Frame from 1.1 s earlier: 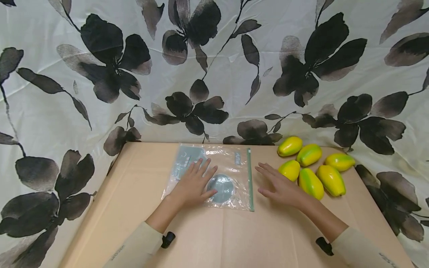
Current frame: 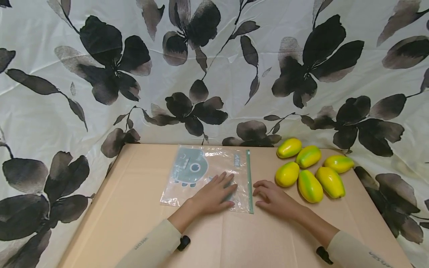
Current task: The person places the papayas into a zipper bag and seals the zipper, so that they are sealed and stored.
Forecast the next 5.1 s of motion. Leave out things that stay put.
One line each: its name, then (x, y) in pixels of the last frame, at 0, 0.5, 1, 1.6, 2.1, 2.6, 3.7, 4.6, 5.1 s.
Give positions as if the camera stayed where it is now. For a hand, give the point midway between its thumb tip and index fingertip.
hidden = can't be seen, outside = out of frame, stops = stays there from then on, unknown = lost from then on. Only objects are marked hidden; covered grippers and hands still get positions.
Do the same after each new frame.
left hand: (234, 195) (237, 199) (237, 200) (237, 200) (237, 199) (239, 192) (243, 188) (240, 184) (243, 184)

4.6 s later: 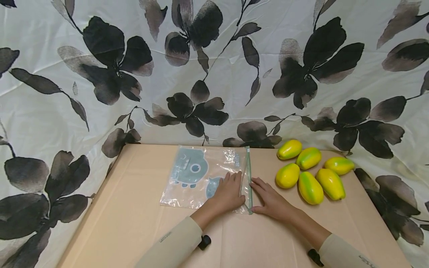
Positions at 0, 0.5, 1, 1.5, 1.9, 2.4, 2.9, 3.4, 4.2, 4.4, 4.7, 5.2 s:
left hand: (241, 185) (243, 185) (240, 185) (240, 185) (240, 185) (242, 186) (247, 191) (245, 189) (240, 185) stops

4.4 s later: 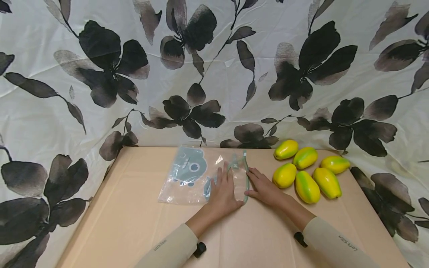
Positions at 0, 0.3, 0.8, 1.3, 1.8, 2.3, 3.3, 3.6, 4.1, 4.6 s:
yellow-green papaya: (284, 175) (284, 175) (284, 175) (284, 175) (284, 175) (284, 175) (284, 178) (283, 177) (277, 172) (267, 171)
right hand: (244, 183) (243, 183) (244, 182) (244, 182) (249, 178) (272, 172) (285, 176) (284, 176) (278, 171) (267, 170)

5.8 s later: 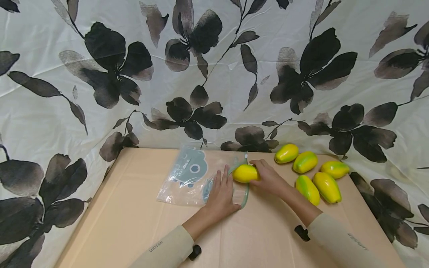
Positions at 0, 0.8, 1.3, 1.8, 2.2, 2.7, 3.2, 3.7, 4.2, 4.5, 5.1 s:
yellow-green papaya: (246, 173) (234, 168) (230, 162) stops
yellow-green papaya: (308, 190) (308, 190) (308, 190) (308, 190) (308, 190) (308, 190) (304, 187) (299, 185) (296, 181) (287, 177) (267, 171)
right hand: (248, 173) (242, 171) (239, 170) (248, 171) (268, 171) (297, 181) (300, 188) (296, 187) (295, 184) (288, 179) (271, 173)

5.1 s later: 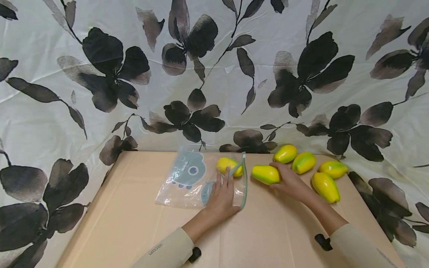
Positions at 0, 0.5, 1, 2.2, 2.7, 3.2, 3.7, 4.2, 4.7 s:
yellow-green papaya: (265, 174) (254, 173) (247, 173) (232, 167) (227, 168) stops
right hand: (270, 175) (258, 173) (249, 175) (239, 173) (239, 171) (240, 169) (255, 171) (285, 176) (313, 180)

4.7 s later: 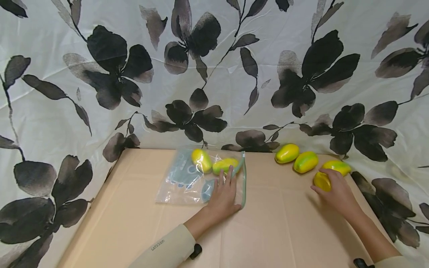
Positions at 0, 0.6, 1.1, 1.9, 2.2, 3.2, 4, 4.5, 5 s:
yellow-green papaya: (324, 184) (328, 185) (326, 186) (325, 183) (323, 181) (282, 176) (256, 173) (251, 171) (246, 172)
right hand: (316, 180) (329, 185) (326, 186) (327, 185) (326, 183) (285, 177) (259, 173) (255, 172) (247, 174)

